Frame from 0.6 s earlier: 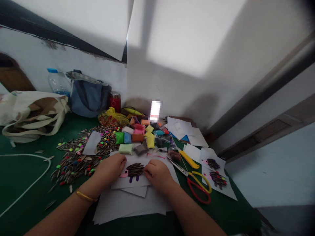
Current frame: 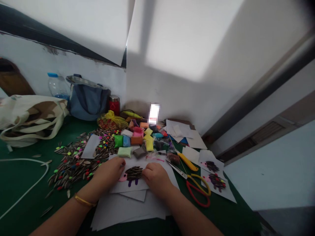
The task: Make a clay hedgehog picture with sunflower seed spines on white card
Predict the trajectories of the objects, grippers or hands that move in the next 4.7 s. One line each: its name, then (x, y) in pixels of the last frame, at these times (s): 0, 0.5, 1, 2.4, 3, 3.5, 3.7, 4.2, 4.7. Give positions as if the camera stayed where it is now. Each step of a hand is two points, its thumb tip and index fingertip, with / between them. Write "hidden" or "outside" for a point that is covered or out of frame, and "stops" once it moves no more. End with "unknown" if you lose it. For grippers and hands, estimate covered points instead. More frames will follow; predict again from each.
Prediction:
small clear plastic bag of clay bits: (152, 156) (152, 156) (152, 156) (152, 156) (152, 156) (151, 156) (151, 156) (150, 154) (131, 167)
left hand: (123, 166)/(124, 167) (122, 166)/(123, 167) (122, 164)/(123, 162) (130, 156)/(145, 162) (125, 150)/(133, 154) (126, 152)/(130, 155) (127, 152)/(131, 154) (131, 156)/(132, 155) (134, 171)/(138, 158)
right hand: (144, 174)/(143, 175) (149, 168)/(147, 168) (151, 168)/(147, 163) (138, 176)/(136, 175) (159, 156)/(157, 156) (159, 154)/(156, 153) (158, 154)/(155, 153) (158, 153)/(154, 153) (137, 174)/(134, 175)

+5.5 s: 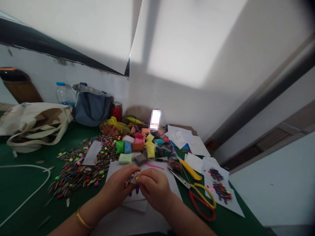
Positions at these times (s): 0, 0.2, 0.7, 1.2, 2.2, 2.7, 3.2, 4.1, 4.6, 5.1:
small clear plastic bag of clay bits: (135, 177) (134, 178) (134, 182) (133, 178) (133, 175) (132, 174) (132, 168) (142, 173) (149, 165) (149, 165)
left hand: (136, 181)/(141, 172) (137, 180)/(141, 173) (134, 185)/(143, 176) (133, 179)/(139, 172) (136, 177)/(139, 169) (136, 177)/(138, 166) (131, 173)/(135, 159) (139, 180)/(142, 167) (105, 158)/(105, 160) (100, 170)/(100, 172)
right hand: (141, 181)/(137, 183) (141, 179)/(137, 182) (138, 180)/(136, 184) (139, 184)/(133, 181) (151, 166)/(148, 160) (153, 150)/(157, 135) (151, 150)/(151, 136) (149, 174)/(149, 179) (155, 166)/(156, 172) (155, 166)/(156, 172)

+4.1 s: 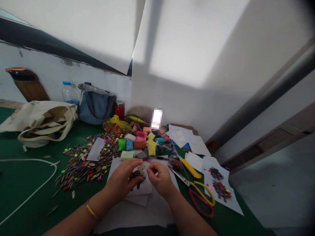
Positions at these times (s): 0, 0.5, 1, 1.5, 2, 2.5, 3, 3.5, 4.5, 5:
small clear plastic bag of clay bits: (143, 168) (150, 161) (150, 161) (149, 160) (148, 161) (148, 160) (147, 161) (145, 165) (143, 166) (141, 169)
left hand: (140, 175)/(143, 163) (107, 154)/(108, 156) (103, 166)/(103, 168) (105, 171)/(107, 172) (117, 162)/(117, 163) (124, 163)/(125, 166) (128, 165)/(131, 165) (140, 180)/(146, 183) (139, 179)/(144, 176) (138, 173)/(139, 172)
right hand: (149, 170)/(150, 175) (156, 163)/(157, 169) (156, 163)/(156, 168) (155, 163)/(157, 168) (155, 163)/(155, 169) (154, 164)/(155, 169) (154, 163)/(153, 168) (148, 165)/(149, 166) (147, 168)/(150, 169) (141, 173)/(144, 175)

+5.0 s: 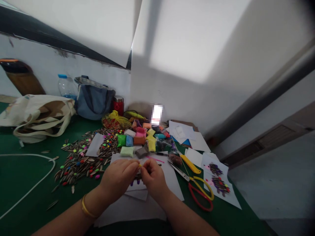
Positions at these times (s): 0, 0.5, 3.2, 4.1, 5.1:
small clear plastic bag of clay bits: (141, 165) (141, 165) (145, 159) (141, 170) (142, 163)
left hand: (138, 169)/(139, 167) (137, 169)/(142, 164) (107, 160)/(108, 161) (139, 175)/(145, 174) (139, 172)/(142, 168)
right hand: (141, 169)/(143, 171) (141, 168)/(145, 169) (151, 161)/(153, 162) (138, 172)/(141, 173) (142, 168)/(145, 169)

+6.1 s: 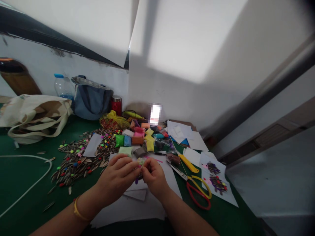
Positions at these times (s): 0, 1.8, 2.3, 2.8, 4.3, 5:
right hand: (141, 168)/(144, 169) (145, 165)/(147, 166) stops

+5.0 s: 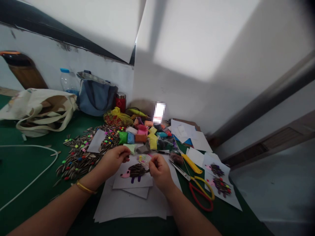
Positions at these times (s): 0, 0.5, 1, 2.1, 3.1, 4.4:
left hand: (129, 152)/(130, 155) (122, 149)/(123, 149) (138, 173)/(146, 169) (139, 170)/(144, 166) (131, 158)/(132, 154) (113, 145)/(115, 144)
right hand: (150, 163)/(151, 164) (150, 163)/(151, 164) (143, 166)/(146, 167) (143, 165)/(147, 167) (147, 164)/(150, 165) (148, 164)/(150, 165)

